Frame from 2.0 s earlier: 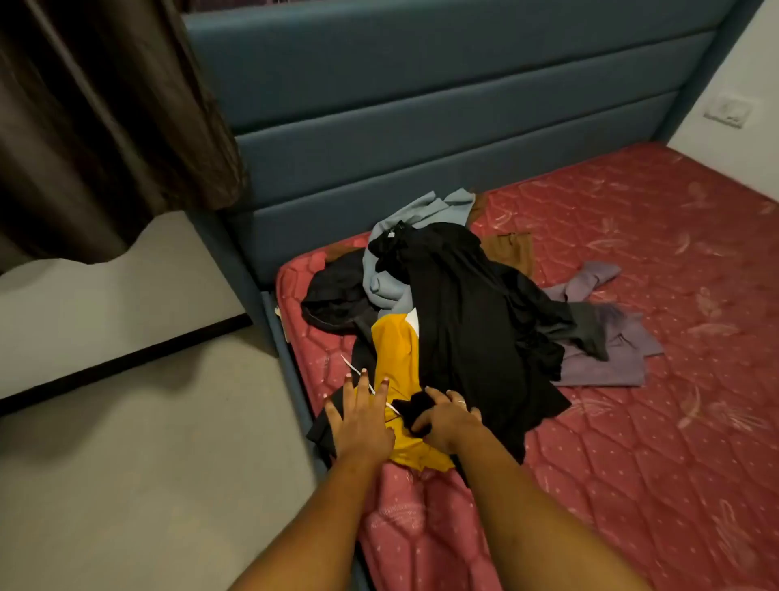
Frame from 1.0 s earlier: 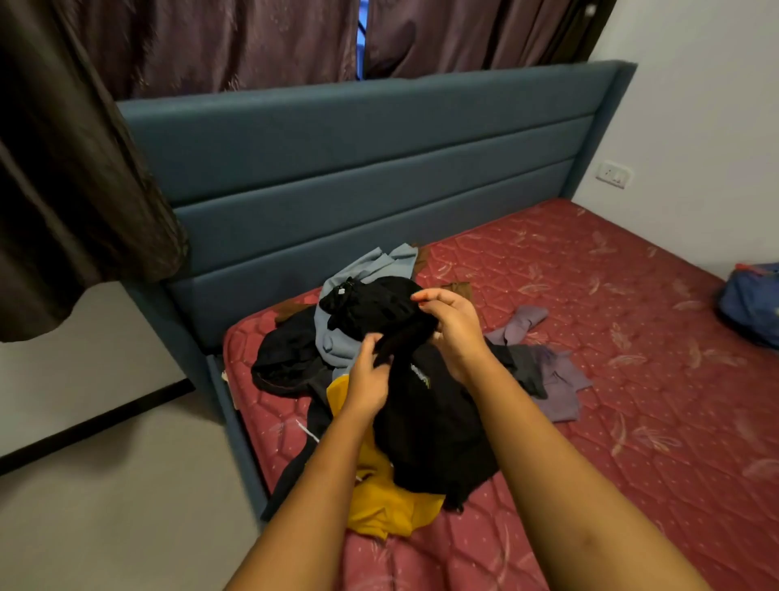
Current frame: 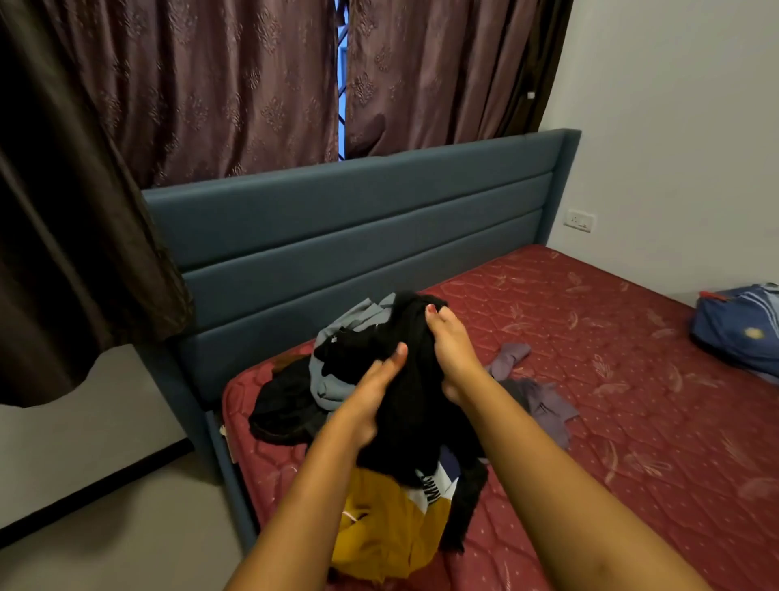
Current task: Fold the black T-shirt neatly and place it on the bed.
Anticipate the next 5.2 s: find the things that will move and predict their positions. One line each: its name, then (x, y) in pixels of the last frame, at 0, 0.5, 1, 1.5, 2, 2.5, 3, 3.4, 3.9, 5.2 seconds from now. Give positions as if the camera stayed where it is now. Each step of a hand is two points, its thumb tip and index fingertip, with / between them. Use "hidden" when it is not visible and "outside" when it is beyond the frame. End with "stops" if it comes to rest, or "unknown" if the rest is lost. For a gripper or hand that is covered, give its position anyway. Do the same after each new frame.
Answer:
black T-shirt: (410, 396) (410, 464) (412, 439) (394, 470) (405, 457) (458, 538) outside outside outside outside
left hand: (407, 340)/(415, 348) (382, 356)/(413, 371) (379, 356)/(407, 362) (346, 370)/(347, 368) (280, 432)/(294, 434) outside outside outside outside outside
right hand: (420, 314)/(408, 310) (404, 415)/(422, 367) (433, 382)/(420, 370) (408, 414)/(405, 394) (507, 393)/(495, 367) (558, 494)/(548, 479) outside outside outside/(574, 581) outside

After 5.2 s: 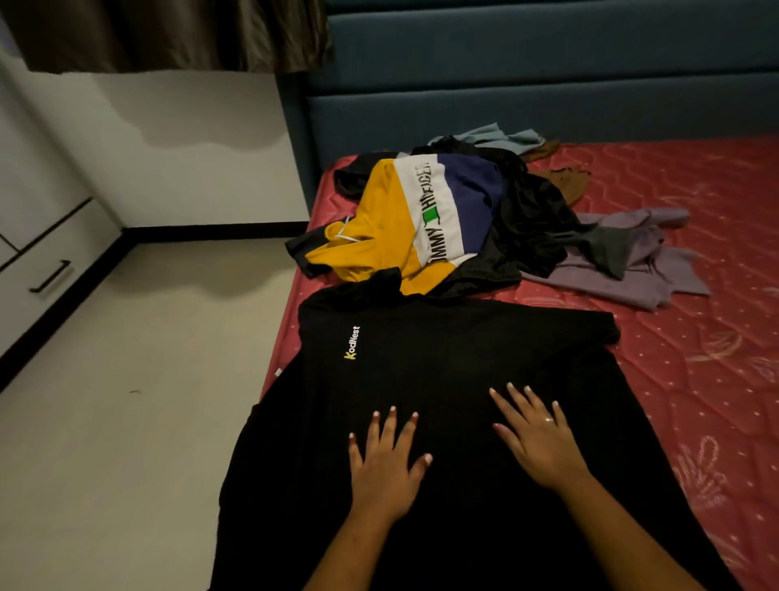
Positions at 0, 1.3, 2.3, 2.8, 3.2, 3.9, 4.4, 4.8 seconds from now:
black T-shirt: (450, 433) (481, 479) (419, 426) (442, 450) (455, 462) (491, 466) (517, 409) outside
left hand: (427, 453)/(413, 410) (455, 579)/(450, 536) (259, 435)/(247, 430) (267, 487)/(203, 469) (324, 549)/(321, 549) (384, 518)/(385, 540) (316, 370)/(308, 349) (89, 359)/outside
right hand: (497, 420)/(496, 381) (697, 540)/(712, 473) (300, 392)/(285, 379) (388, 464)/(363, 404) (637, 571)/(602, 499) (711, 544)/(729, 542) outside outside

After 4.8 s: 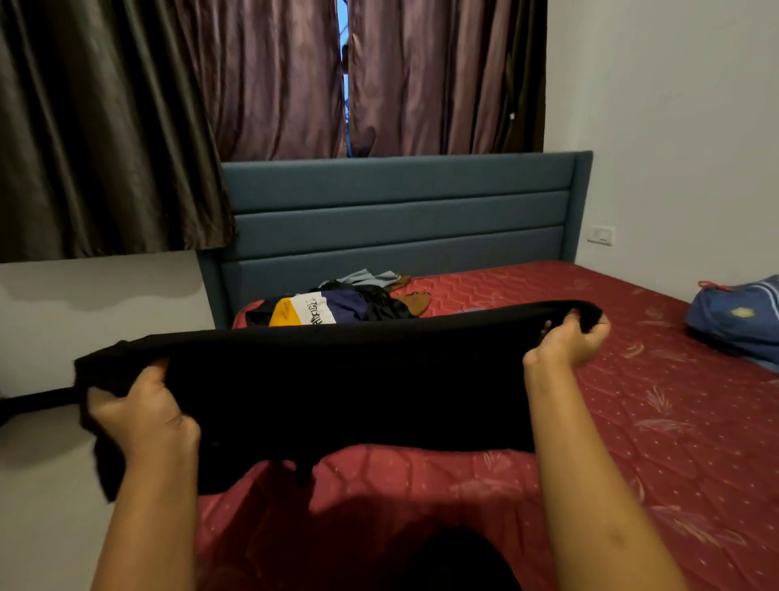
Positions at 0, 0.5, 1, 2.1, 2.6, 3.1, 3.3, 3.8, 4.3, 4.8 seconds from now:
black T-shirt: (347, 390) (333, 423) (324, 468) (344, 486) (335, 457) (327, 464) (327, 460) (338, 494) (357, 491) (326, 497)
left hand: (169, 353)/(117, 354) (231, 377)/(181, 368) (325, 527)/(302, 494) (249, 569)/(260, 555) (245, 450)/(241, 444) (360, 508)/(349, 473) (330, 504)/(343, 465) (329, 558)/(363, 506) outside/(170, 573) outside
right hand: (574, 314)/(589, 306) (465, 327)/(486, 307) (448, 464)/(466, 437) (512, 506)/(514, 494) (476, 445)/(478, 426) (461, 461)/(482, 435) (470, 459)/(470, 435) (501, 476)/(510, 458) (291, 542)/(274, 505) (261, 561)/(238, 511)

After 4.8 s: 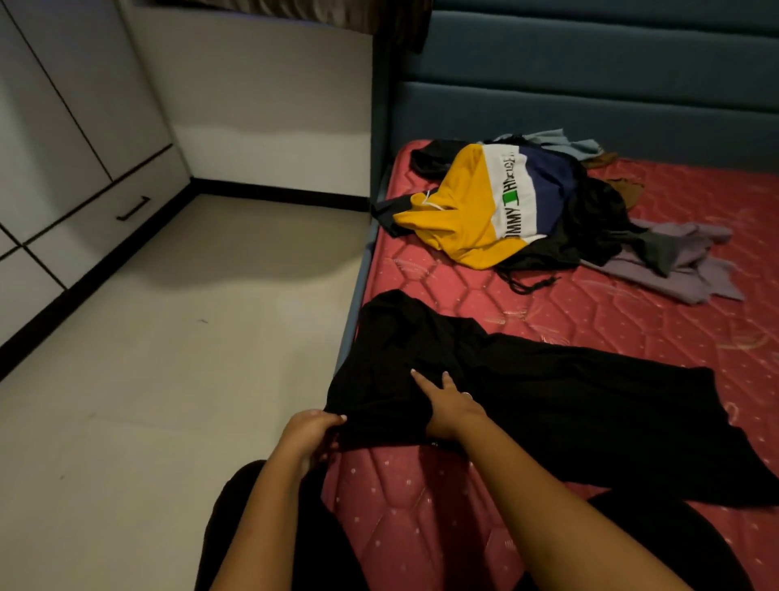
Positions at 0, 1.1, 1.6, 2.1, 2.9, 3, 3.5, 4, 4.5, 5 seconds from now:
black T-shirt: (517, 402) (525, 395) (522, 398) (547, 394) (527, 405) (536, 401) (541, 413) (490, 381) (454, 387) (426, 375)
left hand: (345, 422)/(340, 427) (331, 408)/(327, 429) (409, 412)/(401, 373) (456, 390)/(454, 353) (509, 380)/(520, 375) (517, 391)/(531, 375) (564, 393)/(566, 372) (566, 338)/(562, 336) (428, 336)/(426, 329) (409, 358)/(403, 322)
right hand: (434, 427)/(414, 370) (421, 351)/(414, 344) (405, 383)/(398, 351) (488, 367)/(483, 337) (695, 411)/(682, 385) (725, 425)/(711, 400) (694, 421)/(723, 411) (685, 354)/(691, 352) (436, 349)/(442, 318) (440, 378)/(445, 347)

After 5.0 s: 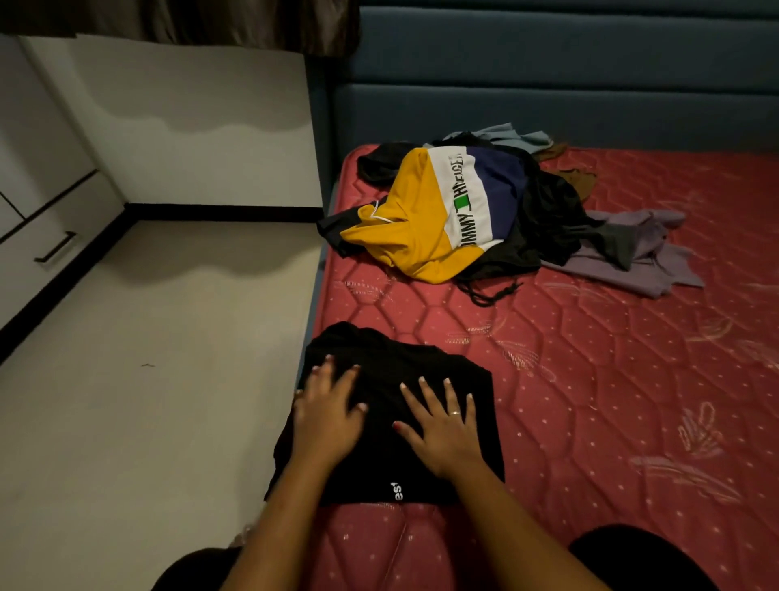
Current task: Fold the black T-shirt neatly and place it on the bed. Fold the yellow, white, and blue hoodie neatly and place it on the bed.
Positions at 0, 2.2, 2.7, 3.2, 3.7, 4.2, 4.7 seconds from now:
black T-shirt: (383, 420) hidden (736, 383) (696, 368) (712, 356) stops

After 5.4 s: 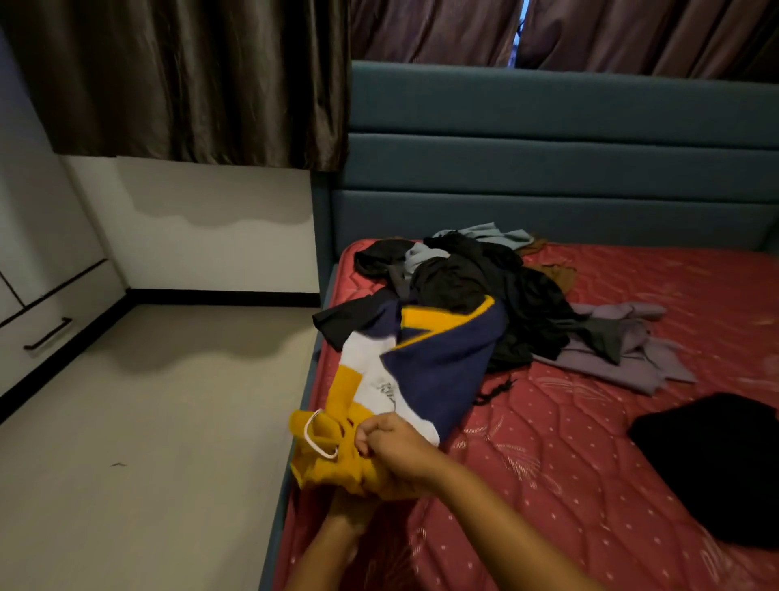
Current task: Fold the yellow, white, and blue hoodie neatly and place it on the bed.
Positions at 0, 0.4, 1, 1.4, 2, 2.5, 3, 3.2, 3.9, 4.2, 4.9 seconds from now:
yellow, white and blue hoodie: (396, 390) (399, 447) (398, 429) (436, 502) (407, 520) (454, 573) (461, 531) (462, 513) (448, 534) (438, 481) (486, 563)
left hand: (351, 457)/(368, 433) (383, 459)/(403, 458) (208, 377)/(281, 373) (342, 410)/(304, 426) (369, 526)/(444, 556) (446, 554)/(430, 433) (409, 452)/(387, 436) (407, 436)/(392, 410) (464, 317)/(492, 355) (408, 328)/(370, 255) (417, 528)/(425, 526)
right hand: (369, 444)/(362, 456) (448, 474)/(430, 415) (544, 472)/(527, 460) (537, 469)/(532, 437) (483, 471)/(475, 465) (471, 491)/(462, 429) (599, 460)/(574, 440) (566, 381)/(527, 351) (487, 484)/(529, 378) (572, 462)/(539, 397) (639, 475)/(586, 460)

